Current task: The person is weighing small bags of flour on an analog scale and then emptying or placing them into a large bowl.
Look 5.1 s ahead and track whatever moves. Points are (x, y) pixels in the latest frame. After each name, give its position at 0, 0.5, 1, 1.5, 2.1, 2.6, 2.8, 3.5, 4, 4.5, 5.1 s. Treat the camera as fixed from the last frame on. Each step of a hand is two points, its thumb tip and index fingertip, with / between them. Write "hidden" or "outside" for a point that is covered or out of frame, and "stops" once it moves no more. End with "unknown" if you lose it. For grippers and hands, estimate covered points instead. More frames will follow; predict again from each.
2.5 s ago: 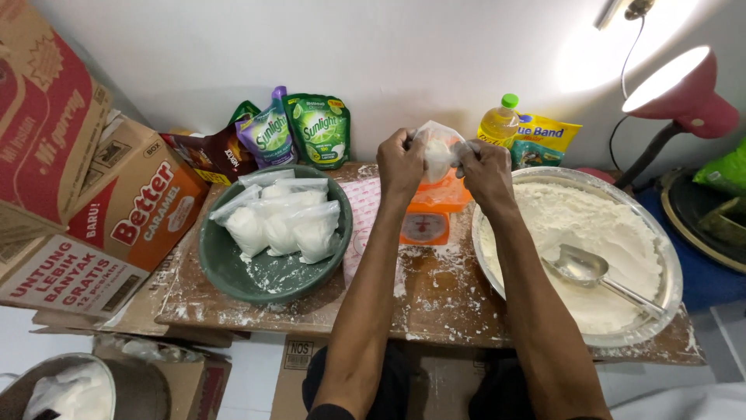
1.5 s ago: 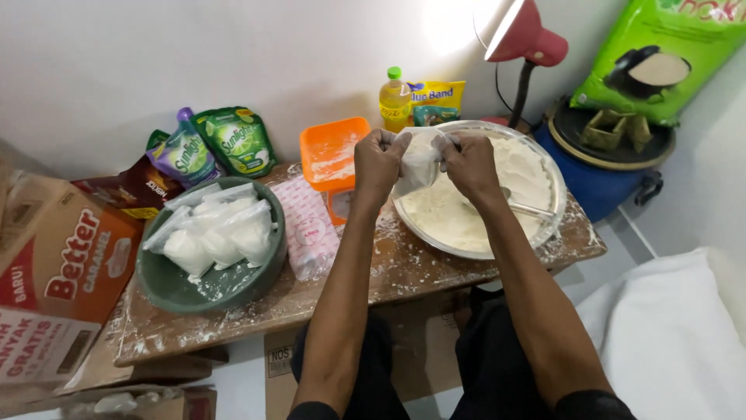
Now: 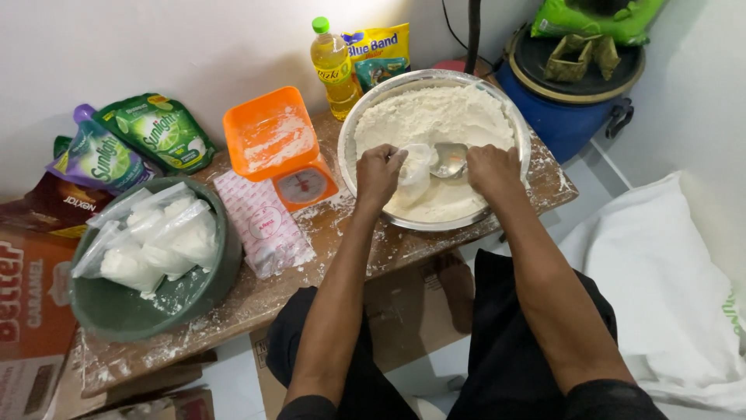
small clear plastic bag of flour: (413, 173) (414, 172) (431, 168) (430, 171) (430, 170) (418, 173) (421, 174) (418, 173) (417, 164) (397, 147) (299, 106)
metal flour scoop: (452, 161) (453, 151) (490, 139) (452, 168) (465, 142) (457, 161) (458, 163) (446, 166) stops
left hand: (406, 152)/(405, 157) (407, 154)/(406, 158) (420, 156)/(420, 161) (423, 156)/(423, 160) (411, 156)/(412, 156) (405, 170)/(400, 153) (405, 171)/(402, 156) (395, 168)/(403, 152) (402, 139)/(400, 146) (378, 115)/(380, 122) (247, 73)/(256, 80)
right hand: (474, 166)/(474, 172) (480, 159)/(479, 167) (508, 160)/(514, 162) (477, 161)/(484, 173) (502, 142)/(501, 157) (482, 165)/(480, 172) (483, 169)/(481, 177) (437, 158)/(436, 152) (427, 137)/(432, 141) (410, 111)/(413, 115) (291, 61)/(296, 66)

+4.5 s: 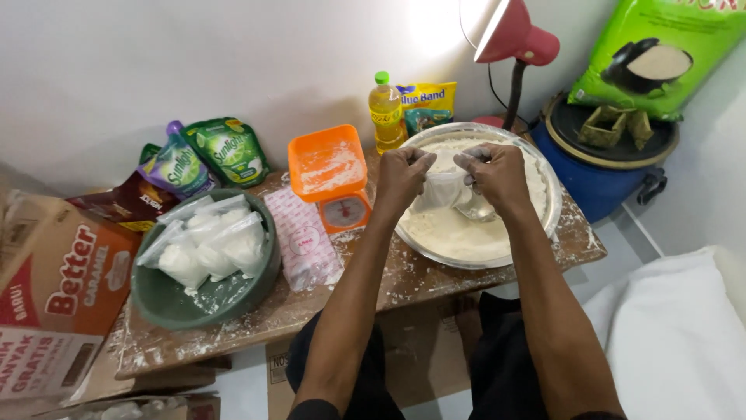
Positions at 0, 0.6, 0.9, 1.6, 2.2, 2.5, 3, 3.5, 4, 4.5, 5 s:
small clear plastic bag of flour: (442, 186) (363, 141) (324, 141) (319, 150) (319, 150) (319, 150) (319, 150) (319, 150) (319, 150) (320, 146) (320, 135)
left hand: (432, 156)/(433, 162) (332, 111)/(338, 117) (287, 115)/(293, 122) (262, 115)/(277, 137) (247, 157)/(264, 180) (238, 174)/(255, 199) (240, 184)/(259, 210) (245, 169)/(264, 190) (260, 140)/(266, 150) (298, 129)/(300, 137) (293, 112)/(297, 125)
right hand: (460, 156)/(462, 160) (369, 106)/(372, 110) (323, 107)/(328, 111) (323, 109)/(330, 133) (341, 148)/(346, 164) (347, 160)/(353, 177) (358, 170)/(364, 186) (343, 162)/(354, 177) (328, 141)/(336, 159) (318, 132)/(323, 152) (326, 121)/(325, 138)

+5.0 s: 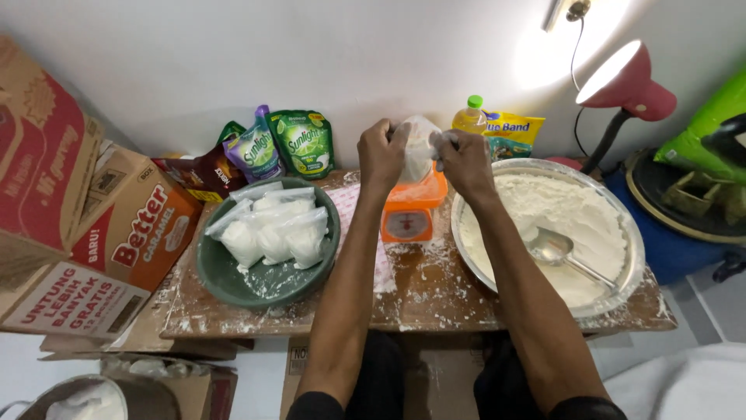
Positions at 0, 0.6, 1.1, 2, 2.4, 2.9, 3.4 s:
small clear plastic bag of flour: (417, 148) (492, 195) (524, 237) (523, 249) (531, 247) (539, 254) (540, 253)
metal flour scoop: (555, 250) (555, 250) (555, 250) (561, 253) (572, 246) (619, 250) (577, 258)
left hand: (406, 123)/(403, 135) (502, 171)/(491, 178) (533, 216)/(523, 210) (527, 233)/(523, 234) (534, 233)/(530, 235) (540, 231)/(537, 236) (544, 234)/(540, 236)
right hand: (438, 138)/(432, 155) (535, 182)/(522, 197) (558, 225)/(552, 241) (584, 264)/(583, 268) (595, 264)/(597, 267) (644, 279)/(646, 280) (607, 254)/(610, 270)

